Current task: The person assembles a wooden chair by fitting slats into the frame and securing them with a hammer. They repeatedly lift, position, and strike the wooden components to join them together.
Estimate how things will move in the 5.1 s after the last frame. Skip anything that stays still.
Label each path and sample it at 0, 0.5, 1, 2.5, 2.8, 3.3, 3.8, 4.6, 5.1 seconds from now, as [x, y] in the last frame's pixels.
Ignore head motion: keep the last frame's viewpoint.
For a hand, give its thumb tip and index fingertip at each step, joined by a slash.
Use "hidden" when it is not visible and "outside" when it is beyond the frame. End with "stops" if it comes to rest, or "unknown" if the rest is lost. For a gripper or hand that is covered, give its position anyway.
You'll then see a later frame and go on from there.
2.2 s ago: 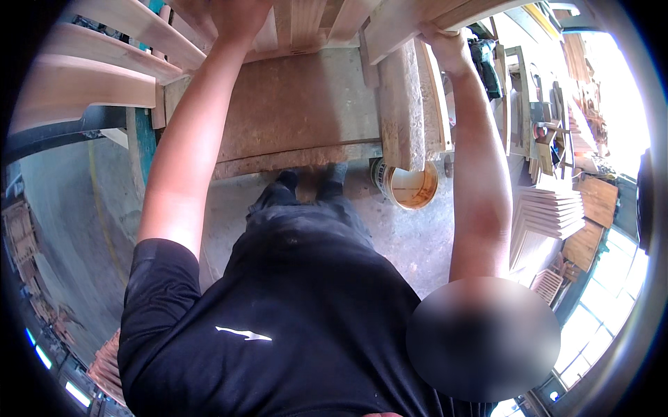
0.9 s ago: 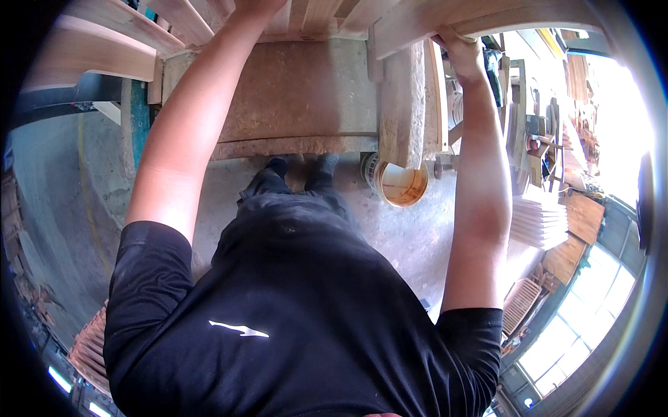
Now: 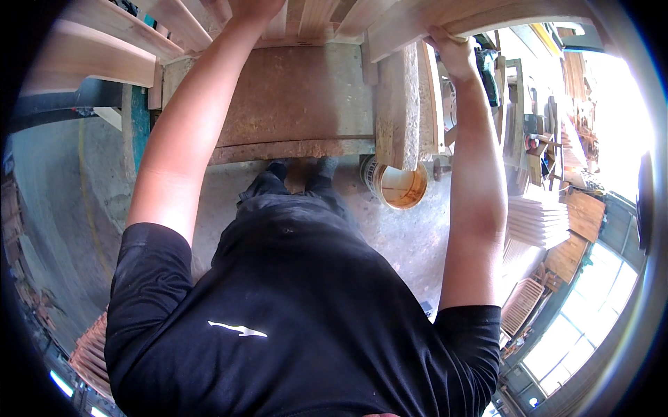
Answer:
slatted wooden chair frame: [313, 13] [316, 14] [321, 9] outside outside outside outside outside outside
left hand: outside outside outside outside [196, 28]/[144, 25] [86, 49]/[86, 51] [86, 51]/[88, 53] stops
right hand: [429, 26]/[431, 18] [427, 31]/[430, 19] [426, 27]/[425, 19] [431, 33]/[427, 27] [437, 33]/[440, 23] [447, 42]/[451, 37] [455, 35]/[457, 33] [459, 33]/[459, 27] [457, 33]/[456, 26]

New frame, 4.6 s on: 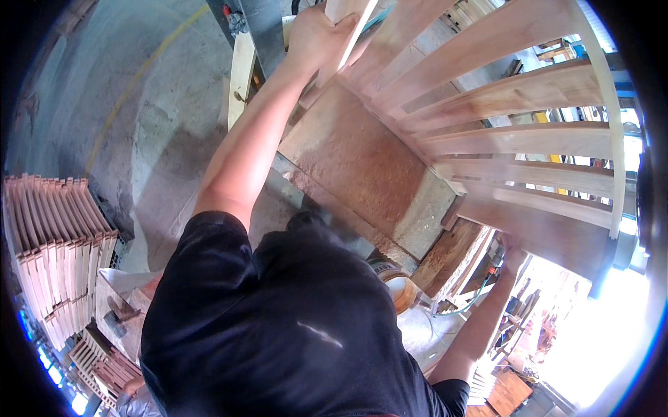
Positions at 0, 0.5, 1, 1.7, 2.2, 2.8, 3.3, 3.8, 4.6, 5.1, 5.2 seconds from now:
slatted wooden chair frame: [485, 57] [487, 52] [486, 59] [489, 58] [491, 60] [463, 108] [486, 128] [472, 56] [480, 46] [501, 92] [490, 81]
small yellow brush: hidden hidden hidden hidden hidden hidden [423, 196] hidden hidden [364, 143] [391, 160]
left hand: [359, 18]/[343, 16] [358, 19]/[343, 17] [357, 19]/[340, 17] [358, 18]/[340, 15] [355, 22]/[339, 18] [331, 7]/outside [340, 20]/[333, 12] [360, 21]/[347, 19] [355, 22]/[344, 20] [346, 24]/[333, 27] [345, 26]/[333, 26]
right hand: [519, 233]/[520, 226] [518, 232]/[519, 225] [519, 232]/[520, 224] [520, 233]/[522, 226] [506, 242]/[511, 232] [452, 267]/[447, 269] [421, 223]/[419, 221] [336, 102]/[341, 103] [352, 88]/[354, 88] [375, 168]/[372, 171] [398, 185]/[396, 183]

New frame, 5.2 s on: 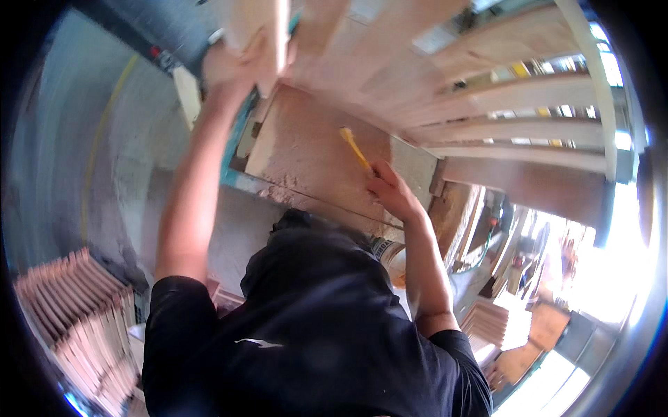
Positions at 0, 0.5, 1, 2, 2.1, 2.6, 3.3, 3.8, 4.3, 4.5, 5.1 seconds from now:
slatted wooden chair frame: [438, 42] [461, 72] [477, 72] hidden [621, 103] [524, 22] [496, 58] [492, 62] [483, 72] [488, 68] [477, 60]
small yellow brush: [357, 151] hidden hidden hidden hidden [468, 155] [396, 143] [409, 180] [500, 246] [537, 221] [635, 218]
left hand: [261, 35]/[251, 37] [372, 105]/[385, 123] [381, 109]/[396, 106] outside unknown
right hand: [371, 175]/[368, 173] [619, 137]/[624, 140] [570, 57]/[592, 42] unknown

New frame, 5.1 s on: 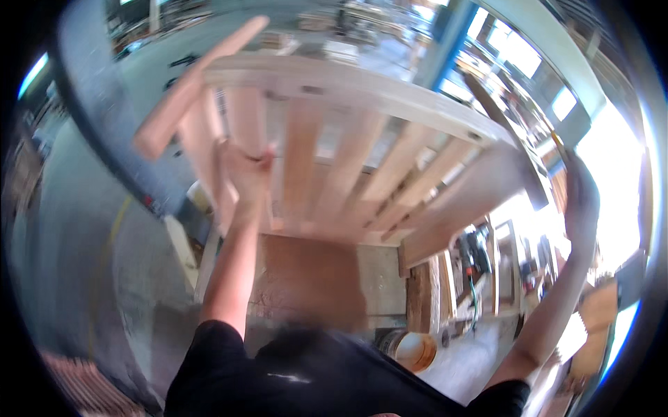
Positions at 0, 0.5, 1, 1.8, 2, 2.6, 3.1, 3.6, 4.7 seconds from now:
slatted wooden chair frame: [350, 156] [350, 161] [340, 163] [366, 166] [359, 162] [361, 195] [357, 191] [361, 183] [341, 165]
small yellow brush: [558, 144] hidden hidden [491, 210] [484, 211] [460, 215] [462, 214] [472, 214] [474, 213]
left hand: [271, 148]/[243, 137] [263, 144]/[245, 145] [266, 148]/[243, 134] [268, 159]/[250, 153] [260, 161]/[246, 162] [260, 164]/[252, 165] [259, 168]/[249, 167] [261, 169]/[241, 166] [265, 172]/[233, 170]
right hand: [572, 169]/[569, 153] [543, 142]/[540, 139] [586, 169]/[584, 171] [470, 207]/[478, 209] [462, 210]/[468, 210] [450, 213]/[454, 222] [450, 212]/[457, 220] [455, 215]/[458, 213] [458, 212]/[461, 220]

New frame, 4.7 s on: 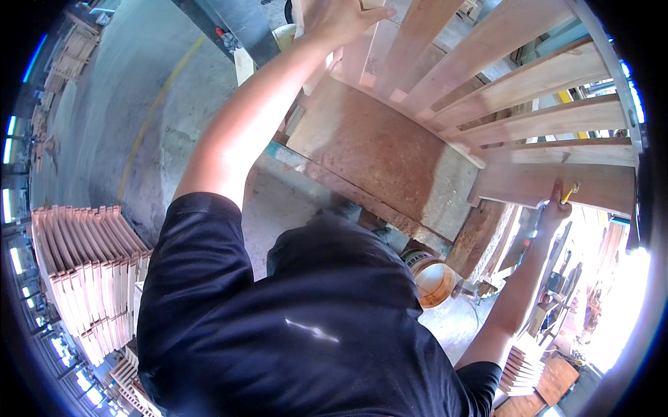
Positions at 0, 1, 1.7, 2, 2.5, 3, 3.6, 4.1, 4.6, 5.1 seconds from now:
slatted wooden chair frame: [480, 52] [477, 60] [477, 59] [478, 60] [477, 60] [453, 79] [469, 73] [486, 59] stops
left hand: [394, 11]/outside [392, 8]/outside [387, 6]/outside [385, 5]/outside [386, 2]/outside [290, 13]/[252, 0] [318, 15]/[311, 17] [323, 16]/[315, 17] [322, 19]/[310, 21] [323, 20]/[312, 24]
right hand: [556, 181]/[552, 190] [556, 185]/[557, 184] [557, 182]/[557, 186] [558, 180]/[551, 198] [558, 180]/[551, 192] [554, 179]/[554, 184] [553, 187]/[554, 189] [554, 188]/[554, 190] [556, 182]/[547, 206] [556, 183]/[546, 205]

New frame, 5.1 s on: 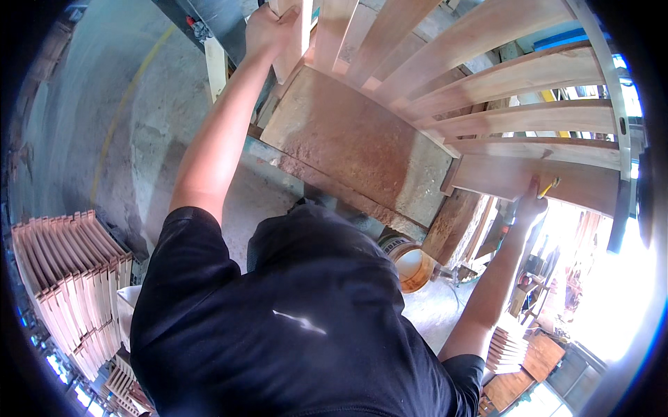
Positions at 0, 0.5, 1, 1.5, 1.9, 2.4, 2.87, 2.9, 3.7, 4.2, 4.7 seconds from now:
slatted wooden chair frame: [464, 47] [467, 45] [465, 47] [463, 47] [461, 46] [455, 56] [438, 68] [437, 66] [467, 54] stops
small yellow brush: [548, 189] [548, 188] [549, 189] [547, 190] [547, 189] [547, 194] [478, 208] [474, 210] [327, 135] [314, 86] [319, 59]
left hand: [300, 8]/[287, 12] [299, 9]/[286, 12] [298, 9]/[286, 10] [299, 9]/[286, 11] [299, 8]/[288, 8] [299, 10]/[287, 13] [281, 7]/[266, 15] [279, 8]/[264, 15] [236, 120]/[211, 106] [249, 117]/[228, 116] [251, 118]/[230, 114]
right hand: [535, 174]/[524, 194] [535, 173]/[525, 193] [535, 175]/[526, 193] [535, 174]/[524, 193] [534, 175]/[525, 189] [535, 183]/[530, 187] [474, 218]/[467, 219] [464, 221]/[456, 222] [335, 157]/[337, 149] [307, 95]/[311, 100] [306, 80]/[306, 84]

